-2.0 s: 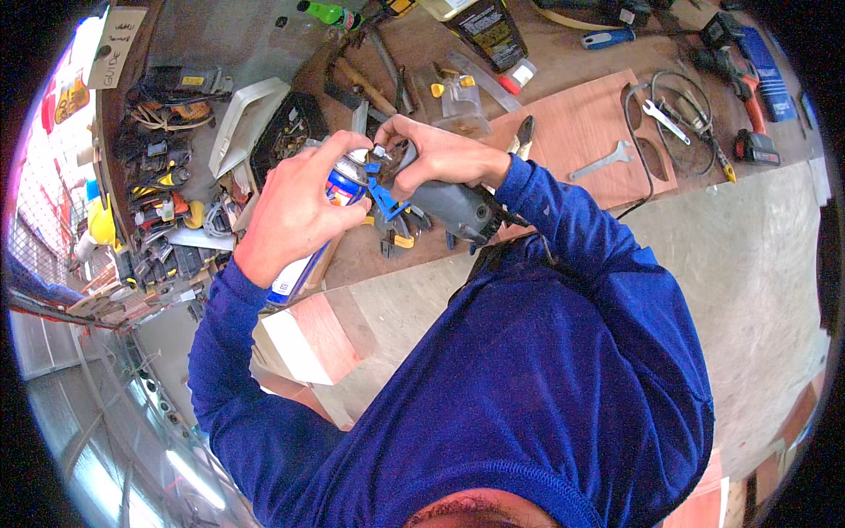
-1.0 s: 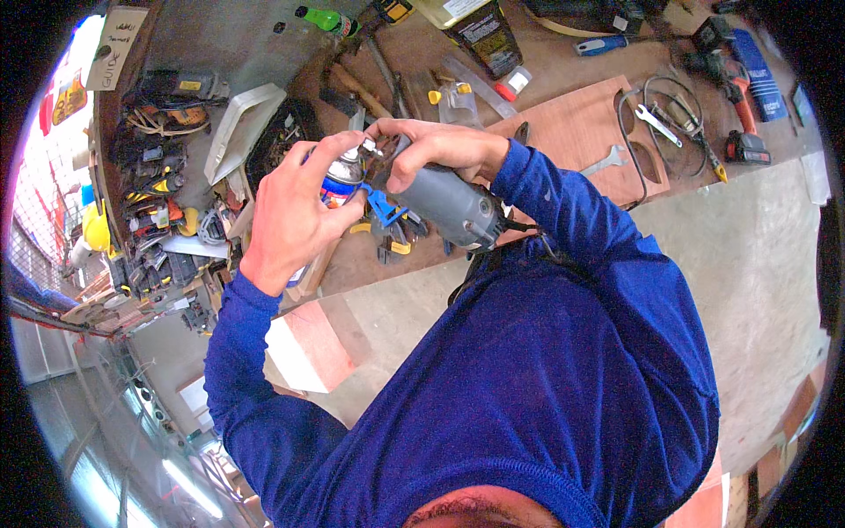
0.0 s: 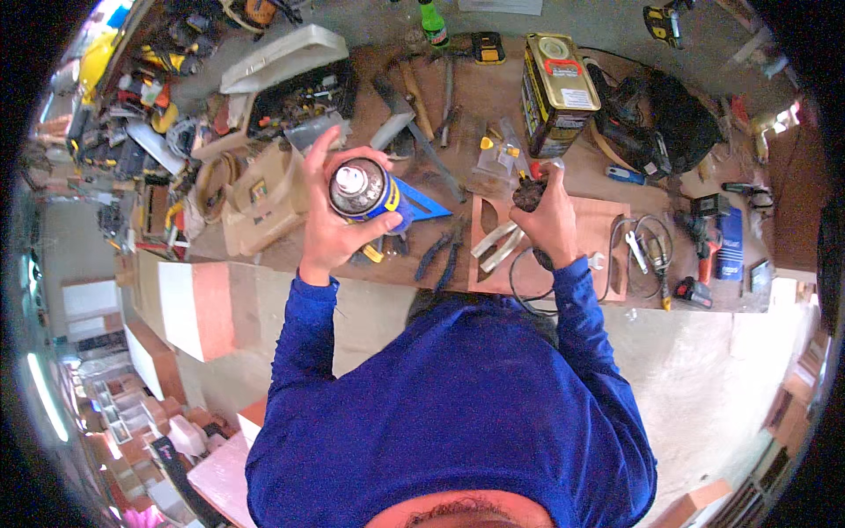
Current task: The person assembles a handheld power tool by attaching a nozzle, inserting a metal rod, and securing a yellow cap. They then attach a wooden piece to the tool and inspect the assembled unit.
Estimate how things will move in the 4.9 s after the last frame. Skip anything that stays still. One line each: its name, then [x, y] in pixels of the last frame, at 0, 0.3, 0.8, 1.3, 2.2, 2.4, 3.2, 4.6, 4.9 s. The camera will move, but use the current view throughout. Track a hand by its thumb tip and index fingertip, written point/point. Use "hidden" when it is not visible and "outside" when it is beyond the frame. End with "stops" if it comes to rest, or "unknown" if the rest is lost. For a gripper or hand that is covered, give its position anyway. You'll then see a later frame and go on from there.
blue aerosol spray can: [370, 198] [305, 235] [280, 240] [294, 239] stops
gray corded trim router motor: [536, 211] [530, 212] [570, 229] [554, 211] [554, 220] stops
left hand: [401, 213]/[333, 124] [322, 228]/[267, 207] [311, 235]/[268, 228] [329, 255]/[295, 233] [341, 286]/[316, 257] [339, 289]/[315, 260] [228, 227]/[228, 224] [229, 200]/[225, 195] [230, 200]/[225, 195]
right hand: [515, 205]/[544, 167] [513, 205]/[542, 168] [560, 193]/[599, 176] [547, 186]/[581, 177] [427, 242]/[443, 233] [414, 223]/[427, 219] [334, 160]/[346, 151] [330, 96]/[332, 92] [330, 96]/[332, 91]

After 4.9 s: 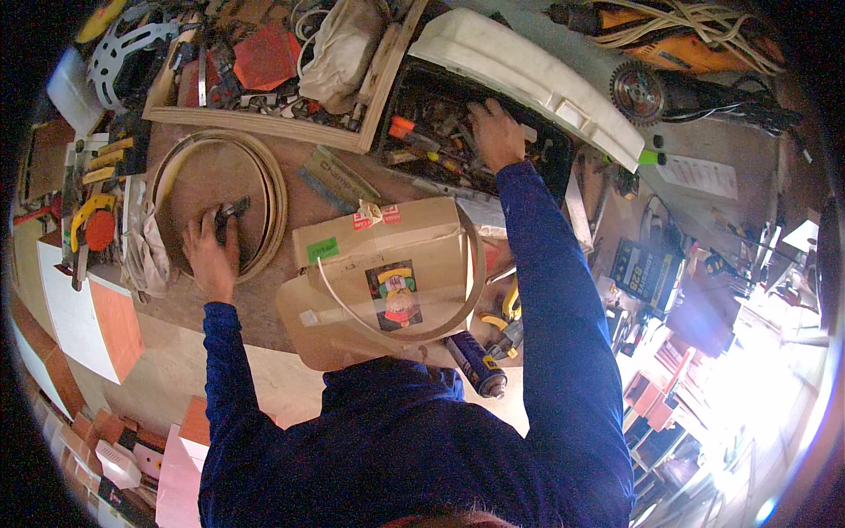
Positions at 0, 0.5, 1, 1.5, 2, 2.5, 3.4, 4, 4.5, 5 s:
blue aerosol spray can: [475, 363] [475, 363] [475, 363] [475, 363] [475, 363] [473, 361] [501, 383] stops
white-handled pliers: [584, 342] [584, 342] [584, 342] [584, 342] [584, 342] [584, 342] [583, 344] [526, 321] [466, 317] [475, 323]
thin metal rod: hidden hidden hidden [639, 374] [536, 372] [537, 369] [548, 364] [559, 359] [556, 326] [540, 336]
left hand: [225, 222]/[210, 208] [228, 223]/[213, 208] [230, 216]/[215, 204] [219, 193]/[200, 180] [419, 342]/[420, 303] [460, 364]/[465, 331] [484, 338]/[490, 309] [534, 311]/[539, 295] [458, 328]/[461, 310] [467, 336]/[467, 313]
right hand: [476, 120]/[472, 106] [474, 123]/[471, 112] [483, 111]/[487, 107] [659, 385]/[656, 369] [553, 379]/[548, 368] [541, 361]/[536, 359] [576, 355]/[567, 351] [574, 344]/[556, 340] [548, 334]/[531, 336] [534, 348]/[514, 351]

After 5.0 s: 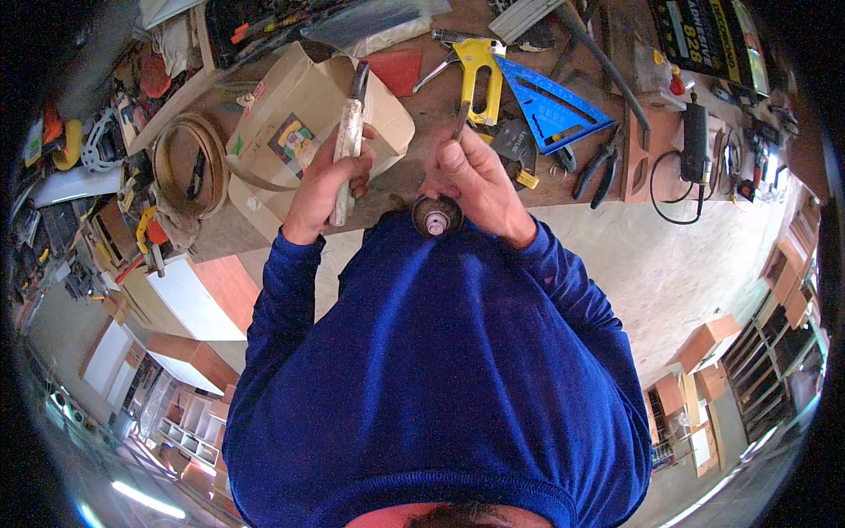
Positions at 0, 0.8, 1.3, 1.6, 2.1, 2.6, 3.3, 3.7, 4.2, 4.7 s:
blue aerosol spray can: [437, 214] [437, 214] [437, 214] [437, 214] [437, 214] [437, 214] [437, 214] [437, 214] [446, 208] [442, 232]
white-handled pliers: [350, 139] [377, 93] outside outside [336, 46] [381, 106] [337, 80] [389, 130] [372, 124] [372, 124]
thin metal rod: [461, 123] [463, 140] [448, 146] [435, 144] [426, 128] [428, 132] [447, 122] [442, 122] [500, 127] hidden
left hand: [366, 159]/[373, 134] [365, 156]/[375, 54] [349, 90]/outside [288, 81]/outside [362, 105]/outside [337, 134]/[425, 41] [329, 122]/[335, 39] [373, 159]/[381, 105] [457, 221]/[456, 182] [459, 241]/[479, 197]
right hand: [443, 143]/[427, 158] [440, 163]/[426, 164] [431, 162]/[423, 175] [423, 164]/[414, 171] [416, 152]/[405, 152] [416, 157]/[399, 142] [437, 140]/[417, 143] [433, 145]/[397, 145] [479, 141]/[458, 153] [499, 335]/[491, 299]

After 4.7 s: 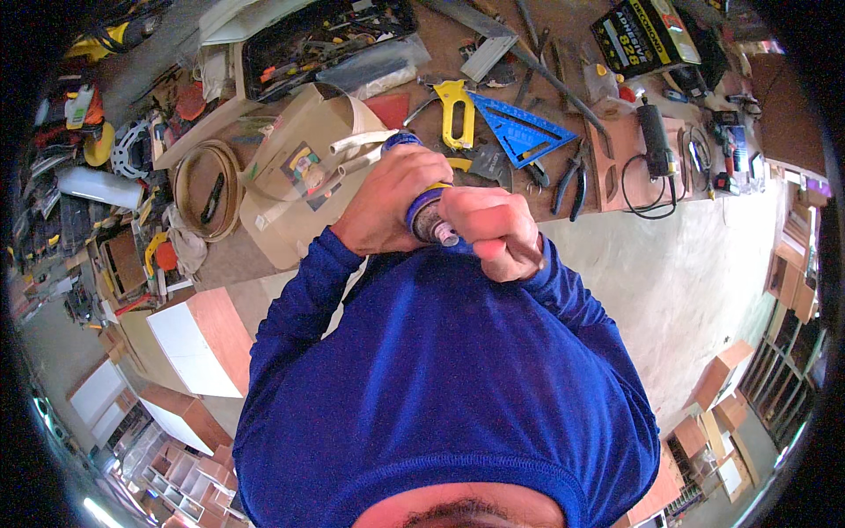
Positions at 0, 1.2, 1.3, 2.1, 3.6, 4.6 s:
blue aerosol spray can: [421, 195] [318, 228] [318, 235] [376, 235] [682, 59] [709, 71]
gray corded trim router motor: [654, 140] [654, 140] [654, 140] [654, 140] [673, 139] [694, 137]
left hand: [442, 232]/[452, 178] [358, 256]/[332, 206] [355, 258]/[328, 209] [399, 251]/[370, 192] [663, 106]/[669, 16] [722, 141]/[694, 21]
right hand: [475, 260]/[464, 234] [471, 145]/[472, 135] [465, 143]/[466, 129] [392, 253]/[389, 198] [667, 180]/[665, 116] [679, 180]/[688, 103]

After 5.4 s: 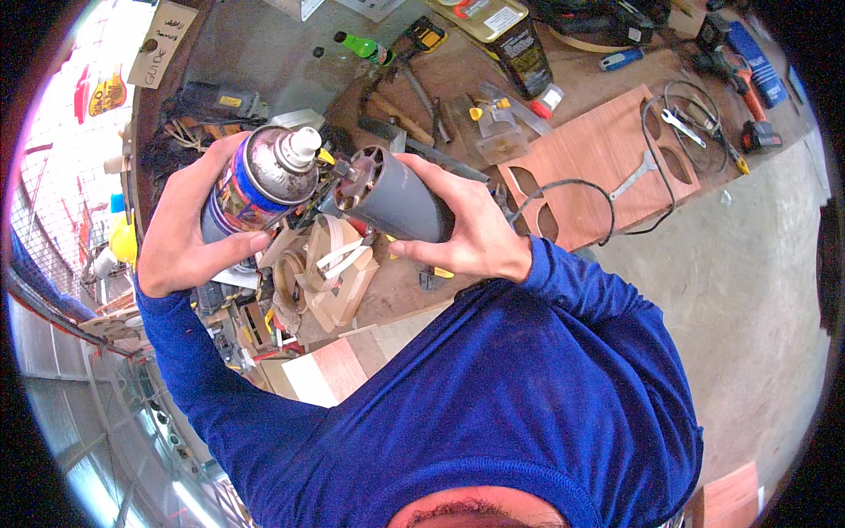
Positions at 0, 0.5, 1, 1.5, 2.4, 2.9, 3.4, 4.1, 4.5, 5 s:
blue aerosol spray can: [260, 185] [265, 178] [270, 183] [268, 187] [267, 191] [266, 192] [266, 193] [261, 193] [269, 195] [279, 218]
gray corded trim router motor: [396, 198] [399, 202] [398, 205] hidden hidden [390, 205] [392, 204] [390, 206] [392, 209] [402, 220]
left hand: [265, 243]/[255, 138] [272, 236]/[259, 132] [271, 239]/[261, 137] [266, 240]/[259, 139] [267, 242]/[257, 144] [267, 239]/[256, 145] [265, 237]/[253, 147] [263, 238]/[252, 150] [270, 238]/[257, 152] [304, 244]/[257, 185]

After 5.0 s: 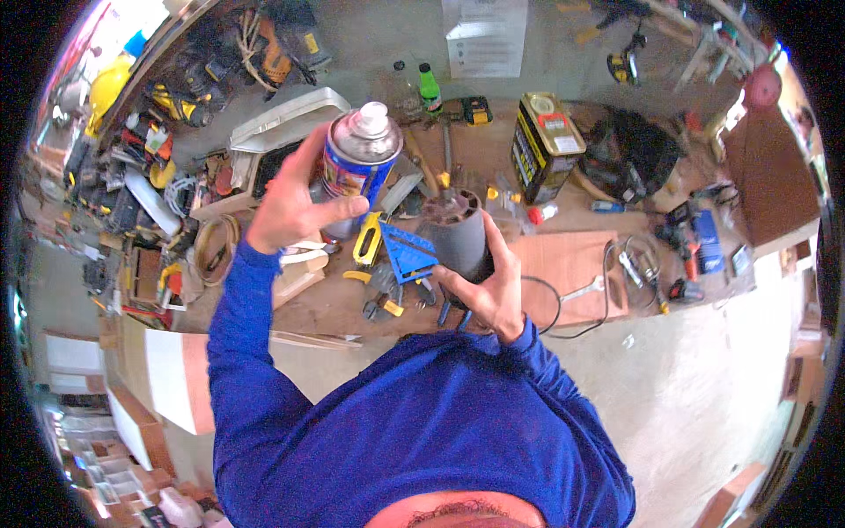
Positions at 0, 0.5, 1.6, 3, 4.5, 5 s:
blue aerosol spray can: [354, 169] [337, 263] hidden hidden hidden hidden
gray corded trim router motor: [458, 238] [502, 277] [570, 292] [551, 274] [530, 278] [524, 276]
claw hammer with dark handle: hidden hidden hidden [419, 160] [455, 213] [456, 213]
left hand: [365, 207]/[352, 126] [346, 267]/[320, 247] unknown
right hand: [438, 272]/[474, 207] [477, 285]/[517, 252] [550, 293]/[588, 276] [533, 277]/[565, 258] [517, 300]/[541, 256] [514, 301]/[538, 252]

